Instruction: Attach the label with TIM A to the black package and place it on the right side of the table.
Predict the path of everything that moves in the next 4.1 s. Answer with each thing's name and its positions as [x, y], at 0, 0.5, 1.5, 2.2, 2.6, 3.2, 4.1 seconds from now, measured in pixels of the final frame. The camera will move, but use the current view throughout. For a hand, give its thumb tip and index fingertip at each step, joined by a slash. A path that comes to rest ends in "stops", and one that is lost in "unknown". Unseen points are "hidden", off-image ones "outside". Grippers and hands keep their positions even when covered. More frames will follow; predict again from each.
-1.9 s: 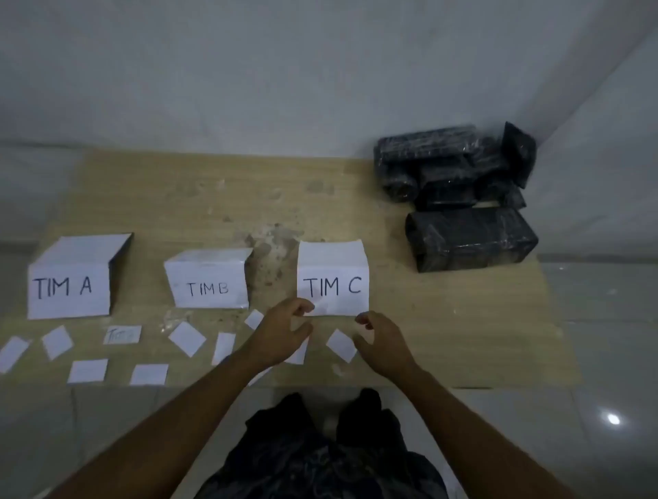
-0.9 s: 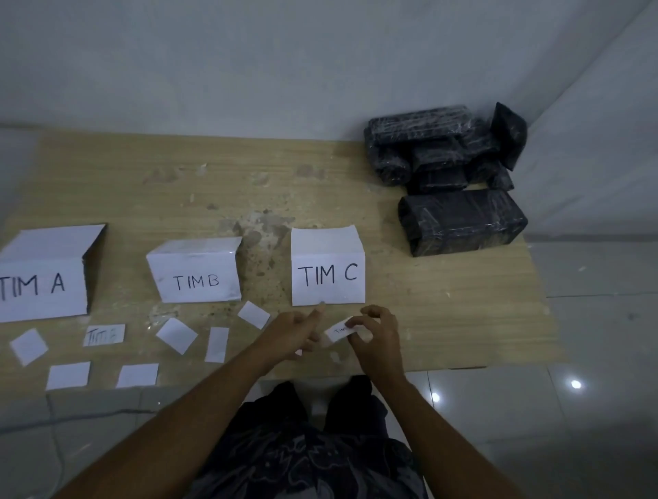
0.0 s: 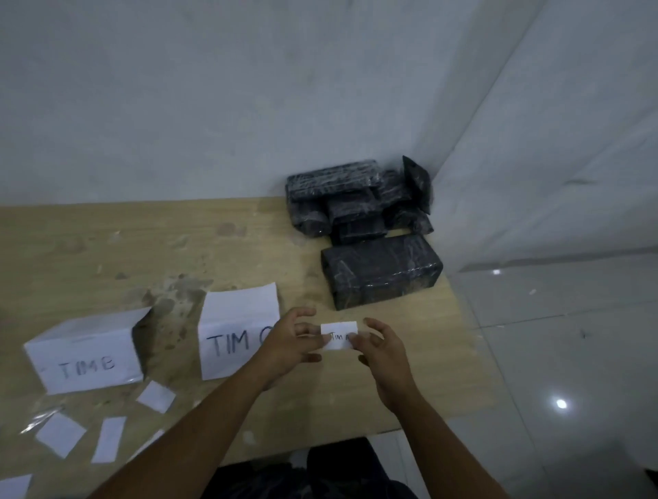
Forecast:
large black wrapped box: [381, 270] [381, 270] [381, 270] [382, 275] [417, 309] [457, 341] [458, 337]
small white TIM A label: [339, 335] [398, 267] [386, 258] [386, 269] [419, 300] [461, 327] [460, 327]
left hand: [331, 336]/[319, 314] [365, 273]/[355, 269] [398, 285]/[376, 263] [389, 301]/[366, 267] [405, 307]/[367, 273] [451, 339]/[435, 323] [383, 256]/[374, 254]
right hand: [350, 335]/[361, 320] [407, 265]/[414, 257] [393, 248]/[419, 237] [413, 257]/[427, 254] [456, 308]/[474, 291] [490, 357]/[503, 355] [422, 245]/[426, 245]

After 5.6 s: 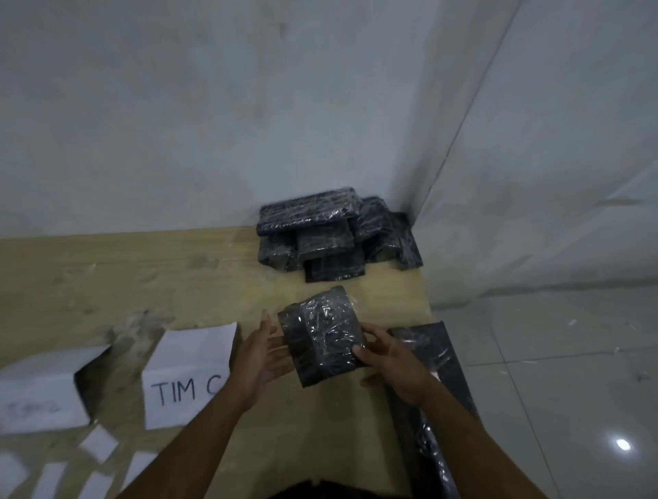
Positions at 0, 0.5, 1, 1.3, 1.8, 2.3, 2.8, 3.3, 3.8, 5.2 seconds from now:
small square black package: [323, 335] [320, 404] [329, 424] [326, 426] [327, 427] [327, 427] [327, 427] [327, 427] [327, 427] [333, 421]
small white TIM A label: [139, 466] [139, 466] [139, 466] [139, 466] [139, 466] [154, 493] [159, 481] [244, 460] [326, 433] [331, 429]
left hand: [270, 312]/[287, 327] [282, 401]/[284, 412] [292, 436]/[289, 431] [256, 443]/[258, 440] outside outside outside/[109, 488] [213, 472]/[214, 460] [303, 431]/[301, 436] [313, 426]/[301, 429]
right hand: [352, 347]/[351, 326] [350, 397]/[355, 384] [354, 397]/[363, 389] [333, 410]/[341, 396] [137, 497]/[149, 471] outside [154, 483]/[146, 484] [248, 465]/[249, 465] [336, 436]/[334, 436] [339, 426]/[360, 414]

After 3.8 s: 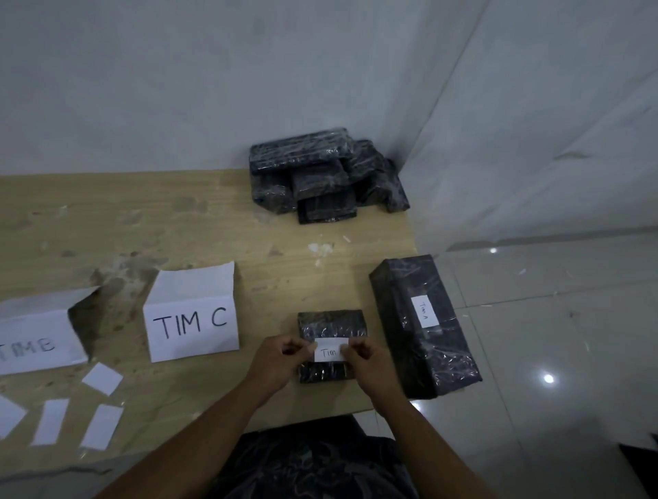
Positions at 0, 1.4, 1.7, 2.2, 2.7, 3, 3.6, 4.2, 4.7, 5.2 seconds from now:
small square black package: [332, 345] [334, 344] [337, 350] [346, 358] [354, 362] [357, 365] [362, 361] stops
long flat black package: [300, 149] [300, 149] [300, 149] [300, 149] [300, 149] [300, 149] [300, 149] [302, 151] [303, 149] [299, 168]
small white TIM A label: [331, 350] [335, 348] [336, 354] [341, 355] [352, 360] [359, 363] stops
left hand: [315, 344]/[312, 350] [321, 342]/[309, 347] [329, 342]/[312, 333] [321, 329]/[324, 330] [342, 348]/[327, 320] [346, 352]/[329, 323] [320, 278]/[312, 268] [306, 214]/[300, 210] [284, 205]/[279, 202] [239, 200]/[234, 192]
right hand: [343, 348]/[341, 349] [345, 340]/[362, 332] [344, 345]/[361, 335] [369, 358]/[385, 343] [373, 376]/[385, 374] [373, 369]/[379, 374] [370, 267]/[370, 268] [335, 149]/[353, 149] [342, 134]/[355, 135] [356, 147]/[367, 151]

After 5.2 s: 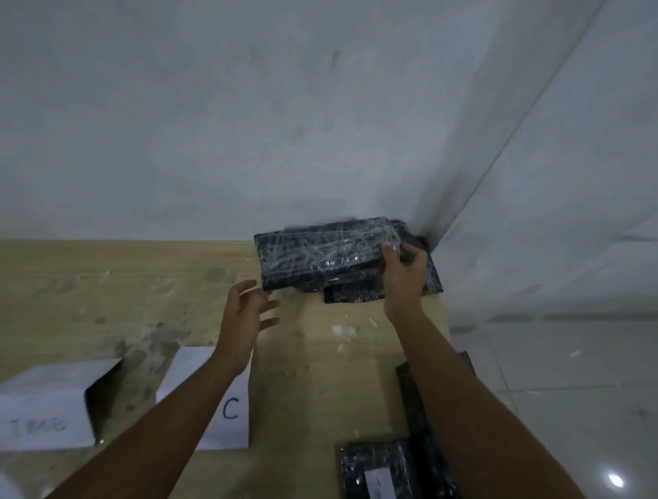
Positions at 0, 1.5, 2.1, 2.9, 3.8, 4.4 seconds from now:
long flat black package: [327, 254] [287, 458] stops
small white TIM A label: outside outside outside outside [194, 491] [293, 449]
small white TIM B label: [103, 473] [103, 473] [103, 473] [103, 473] [107, 491] [111, 493]
left hand: [262, 292]/[259, 281] [205, 488]/[202, 476] outside outside outside/[101, 490] outside/[226, 480]
right hand: [386, 244]/[398, 246] [299, 426]/[308, 403] outside outside [195, 493]/[192, 498] [295, 441]/[304, 424]

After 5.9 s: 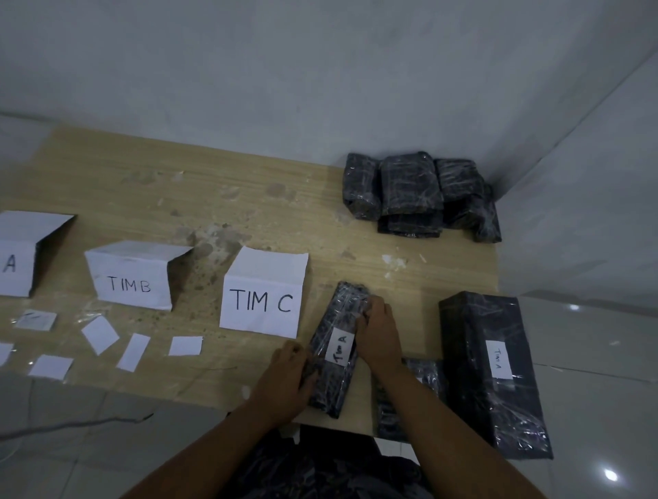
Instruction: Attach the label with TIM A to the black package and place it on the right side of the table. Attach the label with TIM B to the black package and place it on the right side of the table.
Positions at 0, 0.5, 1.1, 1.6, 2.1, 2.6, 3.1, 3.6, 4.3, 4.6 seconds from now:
long flat black package: [338, 348] [353, 328] [386, 273] [416, 264] [435, 272] [439, 277] stops
medium rectangular black package: [410, 183] [410, 183] [410, 183] [410, 183] [410, 183] [410, 183] [412, 184] [418, 185] [344, 338] [319, 369]
small white TIM A label: [339, 347] [354, 328] [397, 270] [427, 264] [440, 272] [444, 278] stops
left hand: [317, 371]/[313, 358] [351, 350]/[328, 319] [360, 275]/[351, 272] [391, 243]/[378, 254] [399, 257]/[389, 255] [403, 261]/[395, 261] [379, 223]/[376, 222] [349, 210]/[348, 216] [309, 322]/[307, 330] [288, 348]/[284, 354]
right hand: [359, 314]/[368, 303] [361, 322]/[379, 316] [426, 283]/[434, 276] [458, 254]/[464, 244] [491, 269]/[491, 261] [494, 275]/[496, 271] [429, 186]/[441, 216] [447, 190]/[442, 201] [371, 305]/[379, 312] [342, 342]/[360, 340]

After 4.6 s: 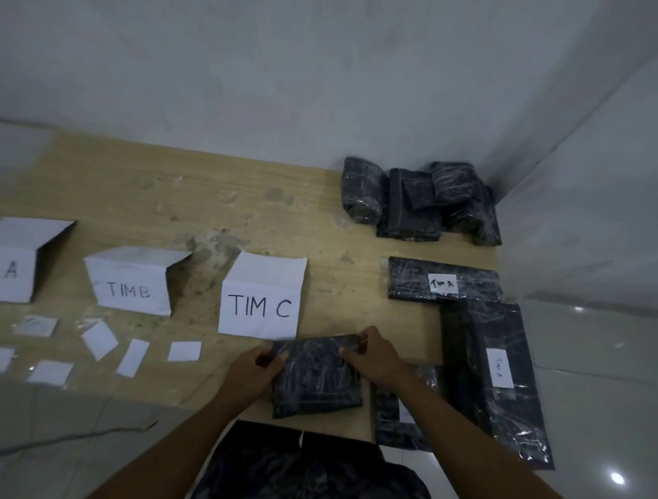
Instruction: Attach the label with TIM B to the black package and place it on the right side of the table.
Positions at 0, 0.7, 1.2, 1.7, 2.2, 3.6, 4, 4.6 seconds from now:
small white TIM B label: [184, 351] [184, 351] [179, 354] [185, 374] [228, 361] [312, 376] [311, 379] [309, 381]
left hand: [285, 354]/[281, 360] [203, 359]/[202, 360] [121, 361]/[123, 363] [127, 353]/[128, 354] [208, 342]/[213, 370] [300, 379]/[299, 371] [299, 384]/[296, 375] [300, 385]/[292, 381]
right hand: [340, 347]/[358, 345] [251, 366]/[253, 363] [182, 376]/[184, 352] [178, 383]/[187, 368] [227, 368]/[232, 364] [327, 363]/[334, 360] [330, 365]/[333, 360] [325, 376]/[332, 365]

